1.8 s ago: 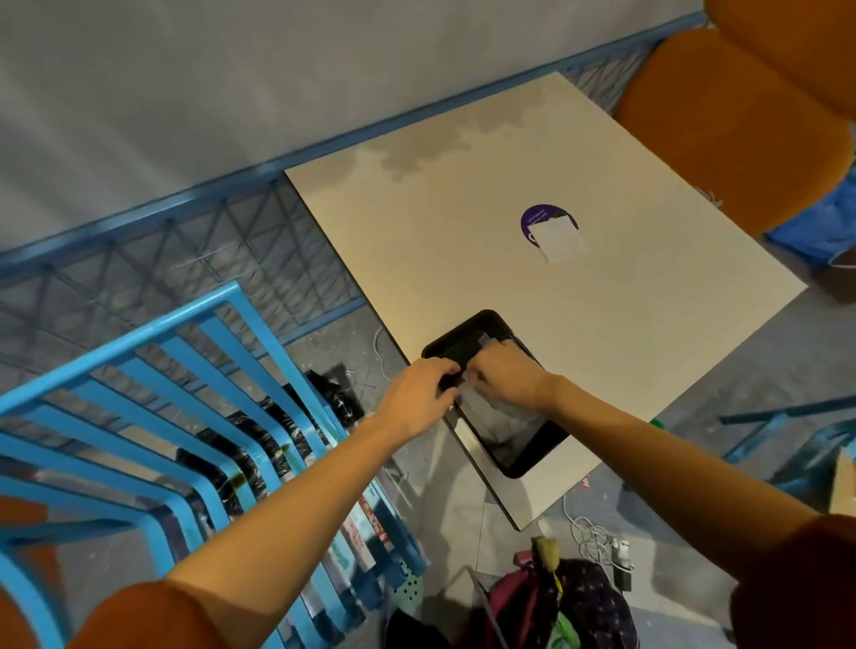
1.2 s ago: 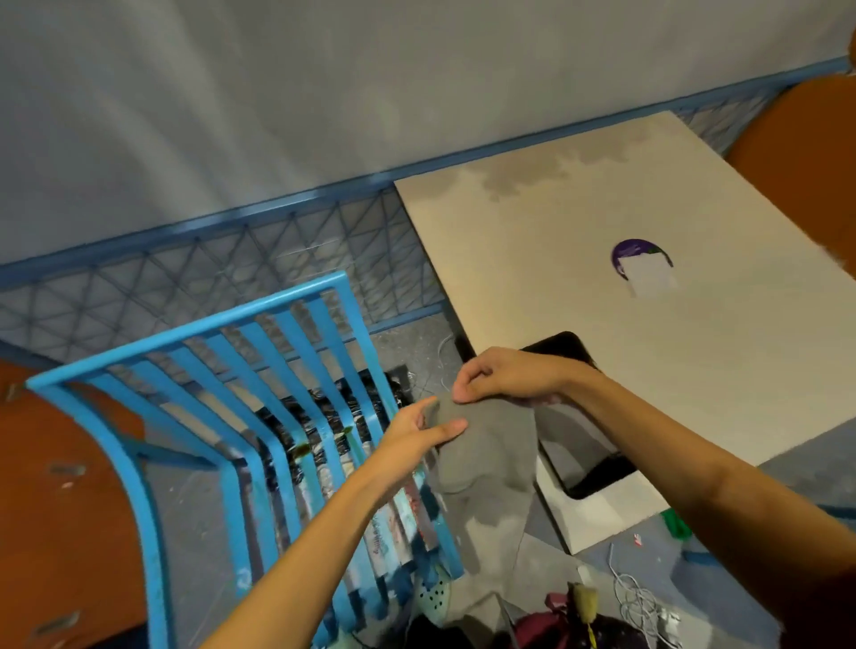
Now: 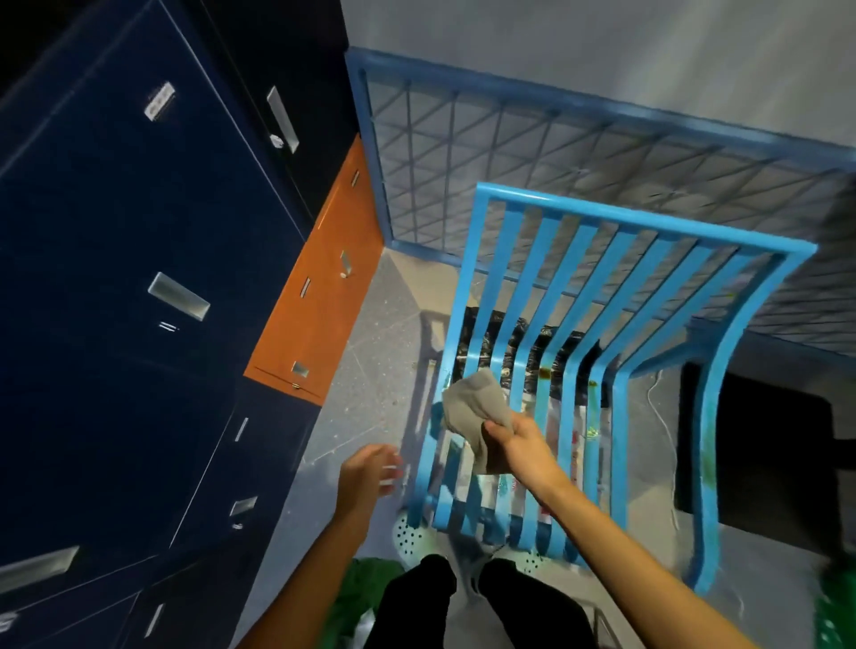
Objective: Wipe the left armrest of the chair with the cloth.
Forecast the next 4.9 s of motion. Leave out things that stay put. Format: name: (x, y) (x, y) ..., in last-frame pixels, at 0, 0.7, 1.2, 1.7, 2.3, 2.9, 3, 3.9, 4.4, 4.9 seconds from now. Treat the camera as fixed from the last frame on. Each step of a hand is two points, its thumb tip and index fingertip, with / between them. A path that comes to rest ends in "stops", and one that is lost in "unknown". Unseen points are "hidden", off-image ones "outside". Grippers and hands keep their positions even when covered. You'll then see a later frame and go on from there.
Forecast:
grey cloth: (477, 415) (413, 488) (417, 495) (417, 469) (415, 495) (420, 486) (428, 469) (431, 436) (432, 503) (415, 521)
left hand: (385, 453)/(395, 460) (386, 470)/(405, 469) (361, 511)/(371, 501) (370, 495)/(378, 485) (392, 503)/(395, 487) (412, 497)/(419, 493) (415, 473)/(421, 479) (424, 435)/(424, 436) (428, 505)/(430, 491) (407, 528)/(396, 492)
right hand: (490, 422)/(477, 426) (416, 529)/(403, 494) (398, 534)/(394, 498) (402, 505)/(407, 494) (413, 533)/(399, 527) (441, 528)/(434, 505) (444, 524)/(439, 501) (451, 494)/(440, 494) (458, 510)/(455, 498) (420, 521)/(403, 499)

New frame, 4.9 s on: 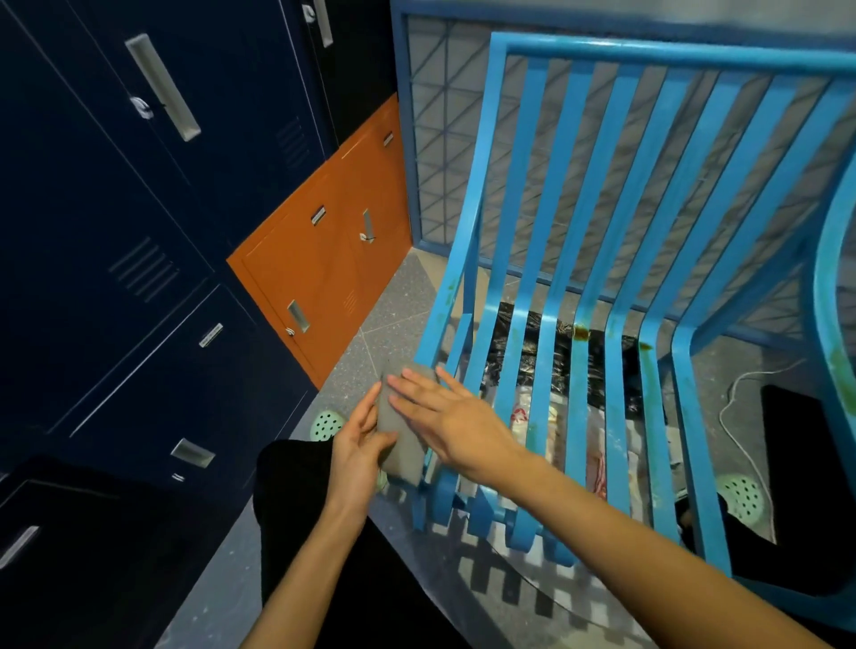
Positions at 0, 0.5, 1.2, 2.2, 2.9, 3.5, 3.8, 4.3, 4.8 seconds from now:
grey cloth: (404, 428) (403, 411) (418, 354) (450, 262) (458, 252) (431, 337) (463, 249) (413, 357) (403, 357)
left hand: (391, 438)/(383, 386) (363, 401)/(381, 391) (382, 375)/(402, 367) (395, 313)/(421, 313) (378, 312)/(394, 302) (378, 316)/(407, 313) (388, 321)/(420, 324) (352, 373)/(385, 382) (383, 353)/(403, 342)
right hand: (410, 422)/(391, 392) (428, 436)/(389, 408) (420, 352)/(417, 338) (457, 296)/(453, 255) (445, 269)/(478, 235) (419, 346)/(449, 315) (453, 279)/(470, 239) (401, 398)/(404, 343) (399, 367)/(409, 372)

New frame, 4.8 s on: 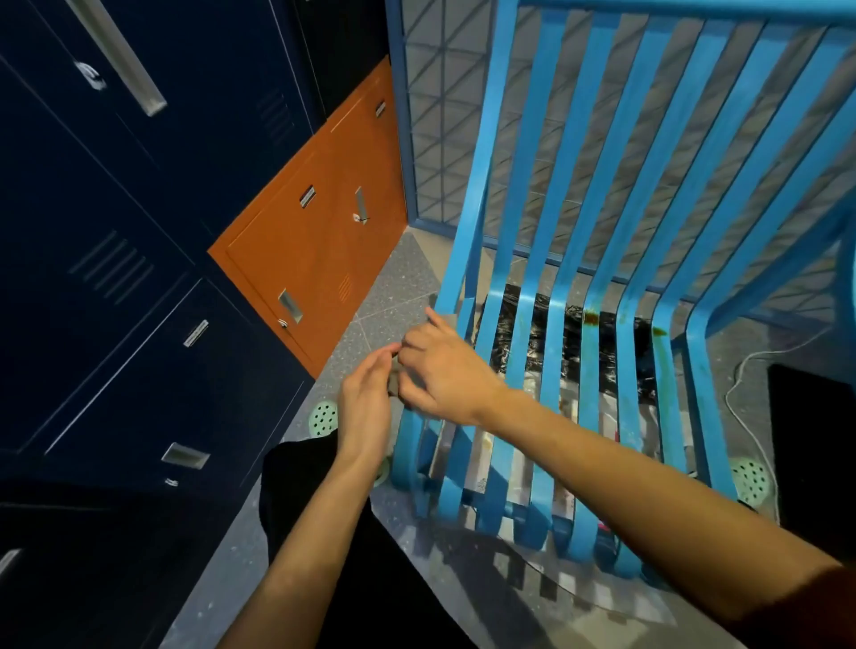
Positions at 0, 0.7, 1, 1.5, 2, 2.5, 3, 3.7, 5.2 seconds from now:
grey cloth: (405, 359) (398, 411) (389, 437) (386, 454) (441, 319) (450, 236) (434, 297) (456, 213) (468, 190)
left hand: (384, 355)/(405, 344) (363, 353)/(380, 346) (383, 376)/(402, 372) (367, 385)/(388, 381) (429, 336)/(424, 311) (427, 339)/(438, 329) (429, 336)/(440, 334) (466, 267)/(451, 253) (454, 243)/(460, 248)
right hand: (401, 371)/(412, 373) (382, 439)/(398, 430) (387, 477)/(383, 468) (401, 469)/(395, 471) (454, 317)/(437, 315) (436, 228)/(456, 238) (427, 297)/(421, 281) (459, 202)/(463, 225) (466, 177)/(475, 192)

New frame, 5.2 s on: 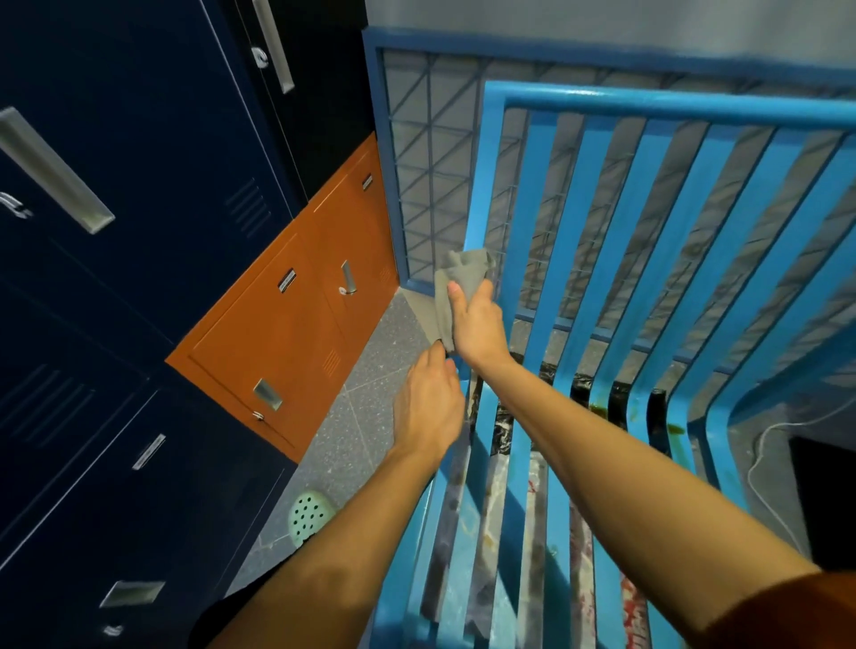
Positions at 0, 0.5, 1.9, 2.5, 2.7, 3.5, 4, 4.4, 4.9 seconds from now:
grey cloth: (457, 292) (417, 435) (454, 306) (447, 340) (432, 417) (402, 565) (403, 513) (444, 366) (478, 204)
left hand: (443, 357)/(450, 358) (374, 440)/(392, 419) (432, 403)/(423, 373) (416, 395)/(407, 368) (386, 415)/(403, 401) (337, 507)/(372, 515) (376, 474)/(399, 463) (429, 409)/(413, 372) (462, 408)/(440, 358)
right hand: (455, 280)/(466, 291) (407, 454)/(448, 400) (444, 323)/(455, 323) (429, 374)/(438, 378) (413, 454)/(417, 454) outside/(363, 645) (383, 528)/(400, 532) (421, 390)/(437, 398) (458, 236)/(469, 221)

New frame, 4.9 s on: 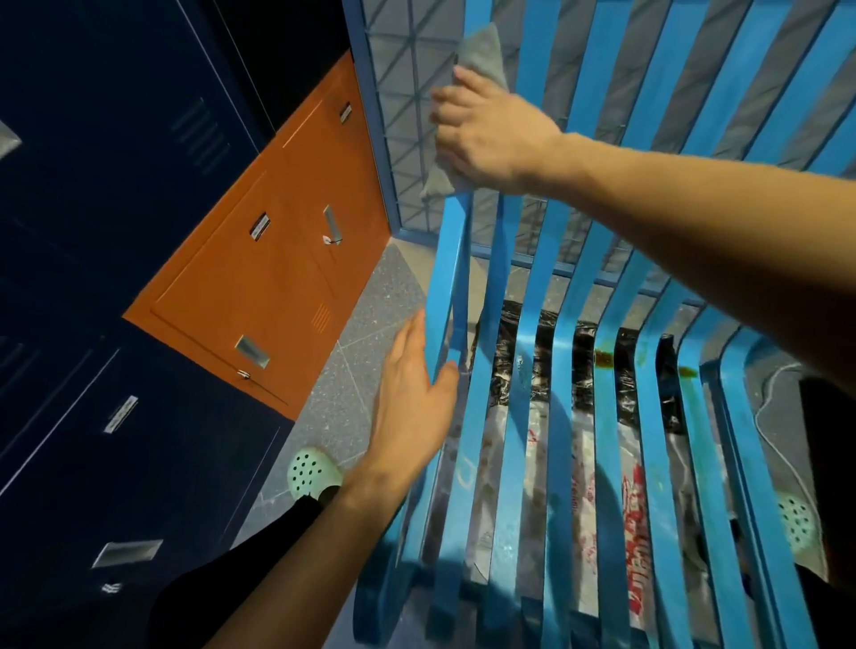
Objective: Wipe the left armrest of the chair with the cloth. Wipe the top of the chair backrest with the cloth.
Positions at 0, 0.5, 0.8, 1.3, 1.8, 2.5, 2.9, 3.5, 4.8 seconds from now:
grey cloth: (465, 114) (456, 175) (469, 137) (417, 396) (374, 523) (414, 373) (466, 130) outside outside
left hand: (450, 354)/(424, 299) (417, 296)/(404, 271) (414, 293)/(407, 272) (331, 367)/(357, 355) (339, 501)/(368, 492) (387, 388)/(401, 356) (462, 209)/(443, 171) outside outside
right hand: (442, 154)/(455, 139) (446, 213)/(461, 203) (431, 191)/(446, 179) (372, 447)/(384, 448) (352, 646)/(357, 625) (394, 409)/(402, 406) (442, 176)/(455, 177) outside outside

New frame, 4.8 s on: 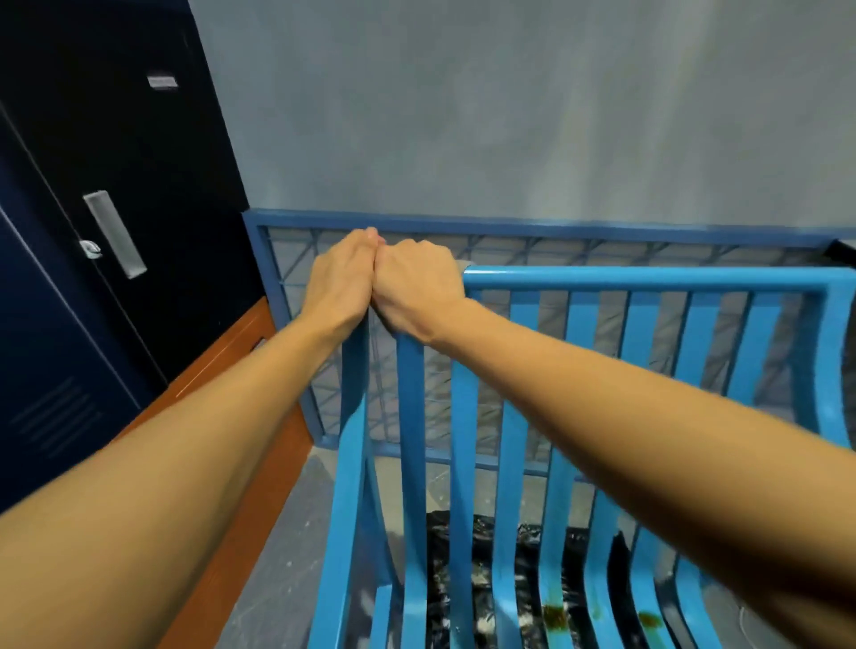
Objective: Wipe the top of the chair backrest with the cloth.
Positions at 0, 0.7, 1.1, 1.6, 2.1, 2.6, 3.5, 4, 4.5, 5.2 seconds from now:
grey cloth: (417, 284) (565, 291) (479, 281) (388, 297) (412, 279) (506, 282) (498, 282) (469, 277) (589, 286) (577, 289)
left hand: (366, 228)/(386, 254) (409, 241)/(383, 287) (408, 221)/(397, 266) (387, 208)/(403, 234) (407, 211)/(406, 247) (436, 227)/(411, 276) (418, 240)/(411, 269) (418, 231)/(411, 269) (432, 242)/(410, 280) (429, 240)/(410, 282)
right hand: (379, 262)/(382, 251) (555, 258)/(575, 284) (445, 264)/(445, 267) (376, 270)/(393, 267) (407, 286)/(411, 275) (493, 268)/(514, 277) (484, 261)/(506, 279) (431, 260)/(443, 267) (573, 273)/(588, 283) (547, 263)/(546, 257)

